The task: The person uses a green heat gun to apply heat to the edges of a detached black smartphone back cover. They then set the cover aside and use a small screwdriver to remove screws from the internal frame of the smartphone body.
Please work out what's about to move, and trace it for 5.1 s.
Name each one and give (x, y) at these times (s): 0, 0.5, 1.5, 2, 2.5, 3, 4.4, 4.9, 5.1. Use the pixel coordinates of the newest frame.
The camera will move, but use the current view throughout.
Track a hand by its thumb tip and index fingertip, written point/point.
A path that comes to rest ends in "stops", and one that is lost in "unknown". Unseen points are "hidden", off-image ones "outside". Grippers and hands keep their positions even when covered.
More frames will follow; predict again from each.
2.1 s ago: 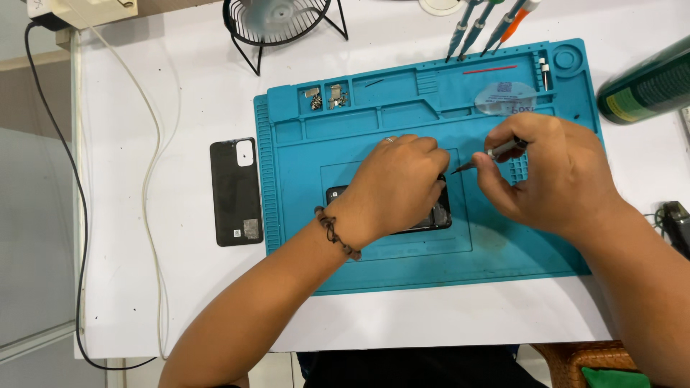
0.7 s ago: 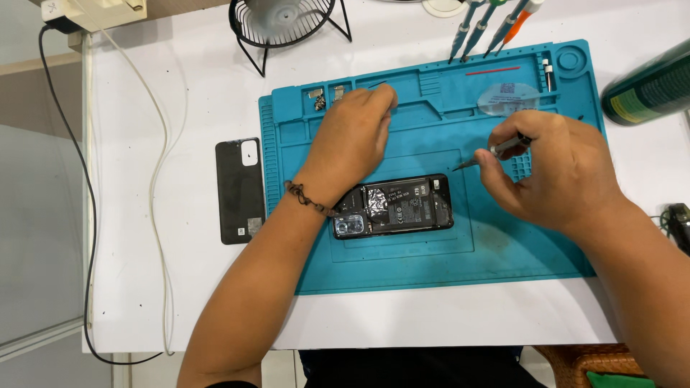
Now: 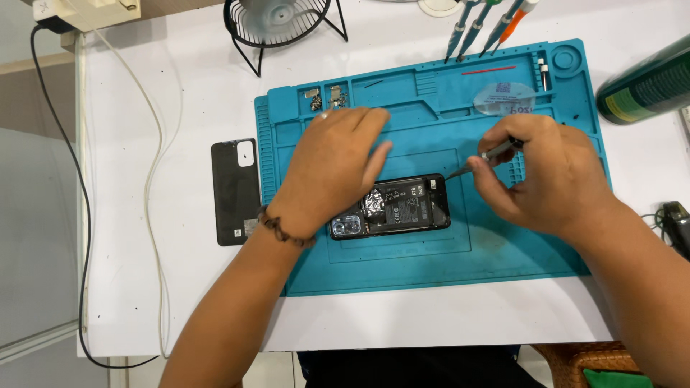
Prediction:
small gray precision screwdriver: (485, 157) (479, 168) (456, 182) (462, 181) (464, 183) stops
left hand: (388, 149)/(385, 130) (397, 240)/(395, 172) stops
right hand: (474, 160)/(491, 136) (467, 171)/(481, 148) (453, 199)/(461, 176) (461, 191)/(470, 174) (456, 189)/(471, 176) (453, 198)/(481, 169) (458, 192)/(475, 173) (444, 204)/(471, 171) (455, 186)/(471, 172)

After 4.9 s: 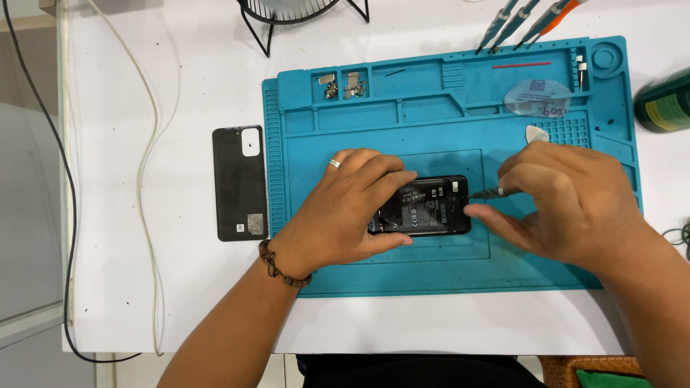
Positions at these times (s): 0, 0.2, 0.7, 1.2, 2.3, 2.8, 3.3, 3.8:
small gray precision screwdriver: (497, 192) (501, 192) (502, 189) (498, 193) (497, 191) (501, 188) (509, 186) (511, 181)
right hand: (472, 213)/(508, 180) (485, 193)/(507, 180) (476, 203)/(512, 179) (474, 211)/(508, 179) (494, 201)/(507, 181) (488, 196)/(510, 177) (500, 196)/(519, 172) (498, 193)/(518, 167)

